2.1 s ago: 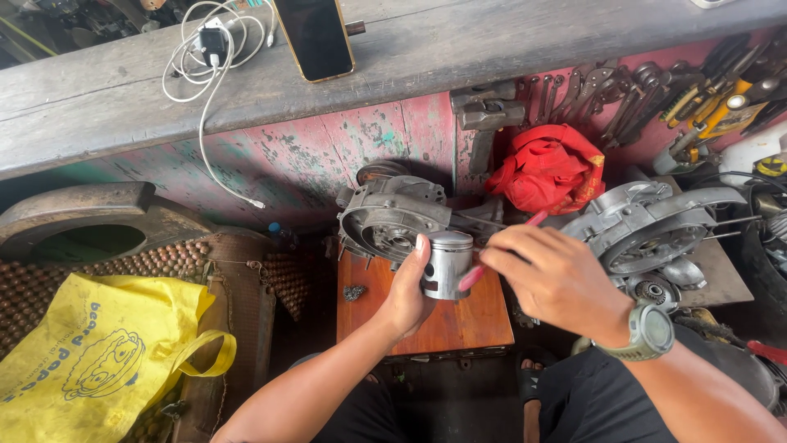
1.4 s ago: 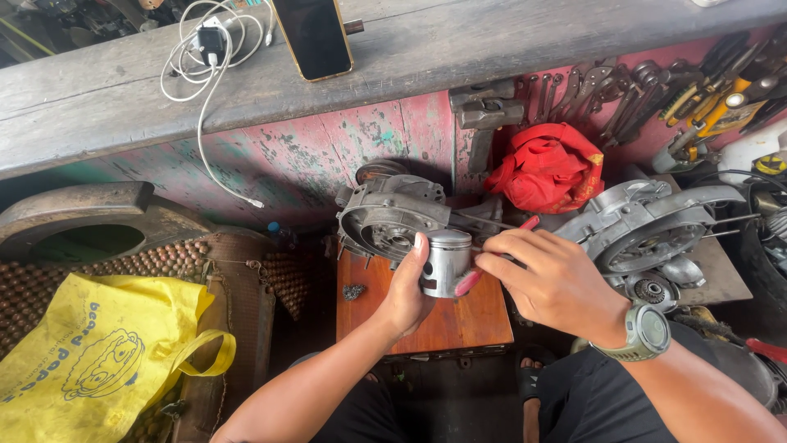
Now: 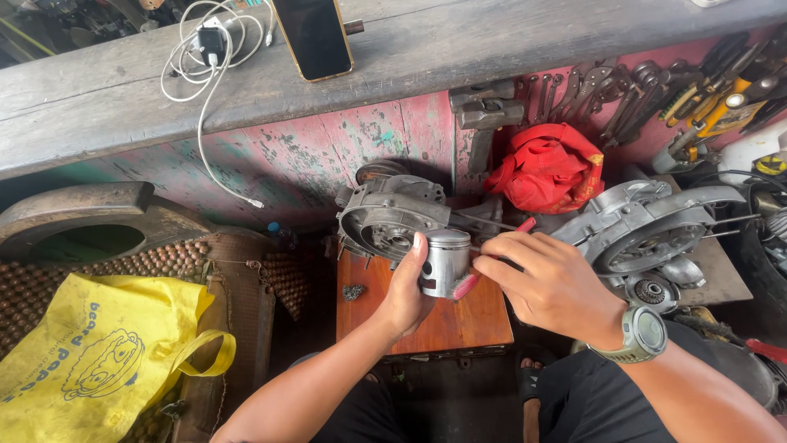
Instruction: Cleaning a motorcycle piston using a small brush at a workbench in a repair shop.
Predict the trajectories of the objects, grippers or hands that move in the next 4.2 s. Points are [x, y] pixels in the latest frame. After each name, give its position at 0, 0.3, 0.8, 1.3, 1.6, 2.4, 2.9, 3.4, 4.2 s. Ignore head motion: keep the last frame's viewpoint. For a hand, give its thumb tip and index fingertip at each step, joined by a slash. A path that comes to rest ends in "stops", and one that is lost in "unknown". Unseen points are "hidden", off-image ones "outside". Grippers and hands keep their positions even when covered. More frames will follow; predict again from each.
pink toothbrush: [494, 258] [499, 254] [501, 249] [501, 249] [504, 246] [495, 258] [504, 244] [496, 257] [505, 244]

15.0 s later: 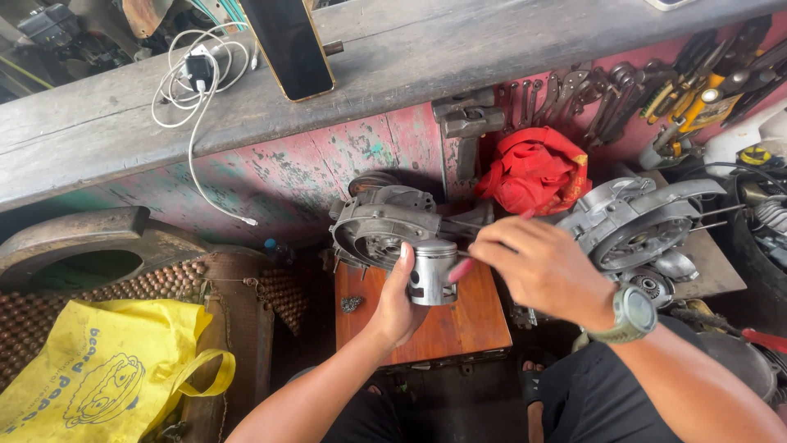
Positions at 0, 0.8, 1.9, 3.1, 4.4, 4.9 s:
pink toothbrush: [492, 244] [487, 251] [484, 256] [486, 254] [484, 258] [487, 251]

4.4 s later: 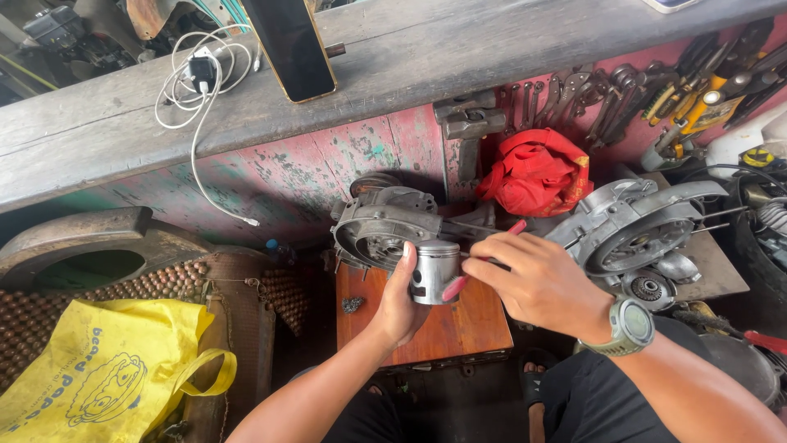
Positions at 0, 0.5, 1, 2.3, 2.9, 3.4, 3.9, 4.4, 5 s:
pink toothbrush: [484, 260] [488, 253] [491, 249] [493, 245] [492, 245] [484, 258] [489, 250] [487, 253] [486, 255]
left hand: [410, 244]/[458, 256] [411, 242]/[458, 256] [408, 242]/[459, 256] [410, 241]/[457, 252] [410, 239]/[458, 254] [412, 243]/[459, 256] [411, 242]/[458, 256] [409, 242]/[456, 254] [406, 245]/[454, 238]

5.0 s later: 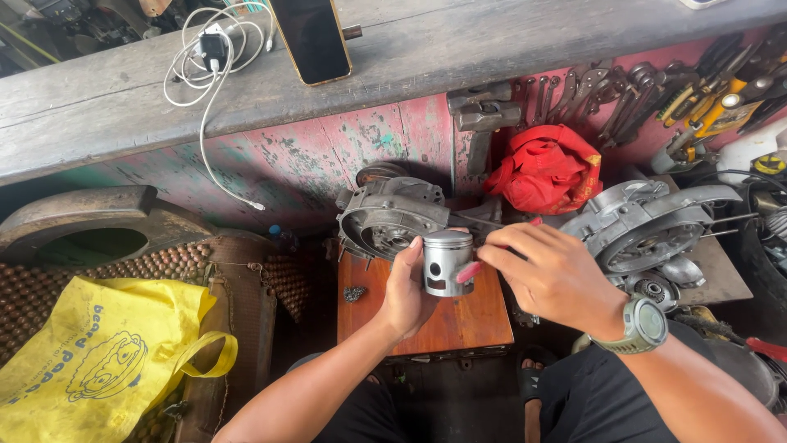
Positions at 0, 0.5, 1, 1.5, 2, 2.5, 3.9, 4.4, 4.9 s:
pink toothbrush: [499, 250] [501, 243] [497, 247] [489, 252] [483, 253] [486, 252] [485, 259] [489, 250] [489, 253]
left hand: [416, 236]/[465, 231] [438, 248]/[465, 224] [438, 249]/[460, 230] [434, 244]/[457, 231] [429, 242]/[455, 231] [431, 243]/[456, 230] [431, 245]/[461, 228] [436, 247]/[463, 229] [442, 256]/[466, 242]
right hand: [499, 251]/[480, 252] [508, 239]/[491, 243] [507, 240]/[493, 243] [505, 240]/[488, 243] [510, 238]/[487, 243] [509, 236]/[489, 241] [506, 244]/[486, 250] [509, 237]/[491, 242] [516, 236]/[490, 242]

